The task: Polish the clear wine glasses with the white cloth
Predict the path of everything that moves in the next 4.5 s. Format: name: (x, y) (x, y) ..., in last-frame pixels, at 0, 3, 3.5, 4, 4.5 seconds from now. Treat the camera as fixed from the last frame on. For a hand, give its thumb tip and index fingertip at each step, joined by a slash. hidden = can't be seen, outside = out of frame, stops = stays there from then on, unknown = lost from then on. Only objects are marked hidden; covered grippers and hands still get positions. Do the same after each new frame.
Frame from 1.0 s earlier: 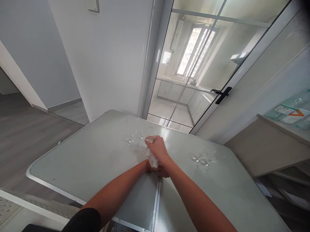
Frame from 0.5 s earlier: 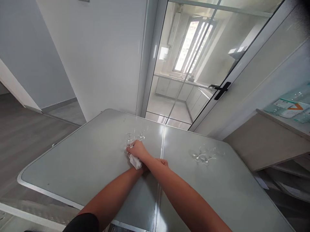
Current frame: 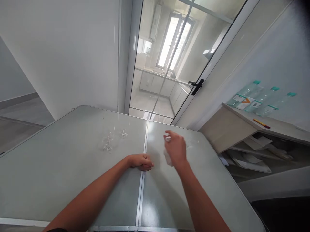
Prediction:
white cloth: (168, 155) (132, 176) (144, 167) (155, 159) (159, 150)
clear wine glass: (188, 146) (120, 152) stops
left hand: (155, 164)/(146, 165) (141, 144)/(143, 153) (139, 143)/(143, 148) unknown
right hand: (166, 138)/(164, 132) (130, 156)/(125, 156) unknown

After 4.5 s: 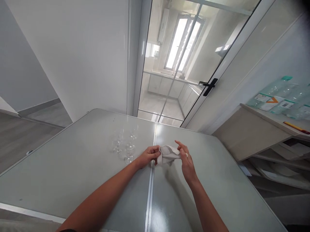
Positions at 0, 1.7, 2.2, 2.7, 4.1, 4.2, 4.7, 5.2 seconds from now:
white cloth: (168, 154) (168, 168) (169, 165) (170, 161) (181, 175) (184, 175) (175, 163) (188, 178)
clear wine glass: (128, 154) (128, 154) (141, 154) (152, 153) (167, 157) (167, 157) (169, 162) (169, 159)
left hand: (161, 153)/(164, 154) (165, 159)/(167, 163) unknown
right hand: (182, 149)/(176, 143) (182, 151)/(175, 156) unknown

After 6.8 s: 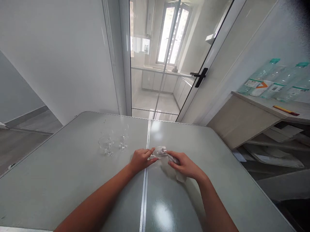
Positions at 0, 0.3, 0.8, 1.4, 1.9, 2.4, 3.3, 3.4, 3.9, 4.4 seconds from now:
white cloth: (174, 165) (183, 172) (180, 172) (176, 170) (172, 169) (180, 174) (173, 173) (179, 172) (168, 155) (162, 165)
clear wine glass: (159, 153) (162, 157) (162, 158) (162, 159) (158, 155) (161, 160) (158, 155) (160, 157) (159, 154) (159, 163)
left hand: (157, 159)/(156, 150) (159, 162)/(158, 153) (159, 166)/(160, 154) (159, 165)/(160, 163) (156, 162)/(155, 155) (157, 162)/(157, 154) (156, 163)/(155, 154) (156, 164)/(156, 155) (155, 160)/(156, 153) (152, 167)/(151, 167)
right hand: (171, 162)/(164, 154) (174, 163)/(167, 155) (172, 162)/(164, 157) (174, 163)/(162, 164) (172, 157)/(164, 152) (169, 163)/(162, 160) (169, 160)/(168, 160) (168, 158)/(169, 157) (174, 147)/(169, 143) (168, 152)/(159, 156)

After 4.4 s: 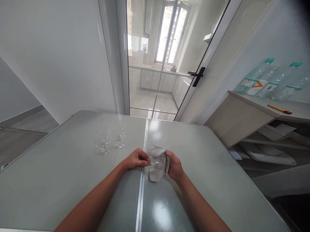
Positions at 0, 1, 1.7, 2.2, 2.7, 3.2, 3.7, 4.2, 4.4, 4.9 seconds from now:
white cloth: (158, 164) (155, 160) (155, 154) (168, 166) (168, 143) (159, 147) (156, 155) (157, 152) (156, 152) (152, 151)
clear wine glass: (156, 162) (153, 148) (153, 157) (158, 158) (157, 152) (151, 142) (153, 155) (153, 142) (151, 143) (147, 147)
left hand: (149, 165)/(148, 166) (147, 150)/(147, 154) (154, 163)/(148, 165) (154, 164)/(152, 162) (152, 157)/(151, 157) (147, 147)/(146, 152) (151, 162)/(147, 166) (150, 149)/(150, 150) (151, 150)/(152, 151) (148, 148)/(151, 144)
right hand: (164, 151)/(156, 155) (162, 152)/(154, 146) (156, 155)/(154, 158) (167, 143)/(164, 149) (167, 148)/(168, 145) (157, 156)/(158, 141) (152, 156)/(153, 155) (158, 149)/(153, 146) (156, 151)/(152, 146) (153, 156)/(151, 146)

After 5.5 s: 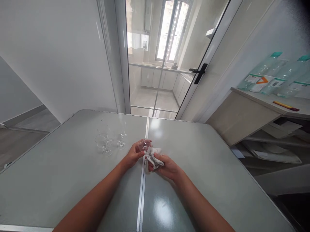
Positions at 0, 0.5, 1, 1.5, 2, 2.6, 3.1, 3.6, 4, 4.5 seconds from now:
white cloth: (155, 159) (154, 152) (156, 153) (157, 154) (172, 144) (164, 147) (161, 148) (165, 145) (161, 148) (162, 147)
left hand: (145, 153)/(150, 142) (146, 147)/(147, 137) (148, 149)/(147, 138) (146, 152)/(148, 139) (148, 148)/(143, 137) (150, 152)/(144, 139) (148, 149)/(142, 137) (149, 150)/(143, 137) stops
right hand: (155, 152)/(149, 159) (152, 152)/(150, 152) (154, 156)/(152, 151) (155, 153)/(154, 157) (167, 144)/(167, 143) (165, 145)/(164, 143) (163, 147)/(161, 145) (165, 147)/(164, 144) (164, 148)/(163, 146) (165, 148)/(163, 147)

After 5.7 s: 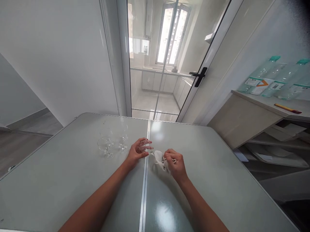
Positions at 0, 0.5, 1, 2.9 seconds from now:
white cloth: (160, 162) (158, 162) (182, 155) (139, 151)
clear wine glass: (144, 147) (151, 151) (188, 143) (181, 146)
left hand: (149, 154)/(148, 141) (151, 164)/(153, 142) (149, 151)/(154, 146) unknown
right hand: (165, 155)/(166, 165) (158, 157)/(158, 160) (184, 147)/(184, 148) (136, 138)/(135, 139)

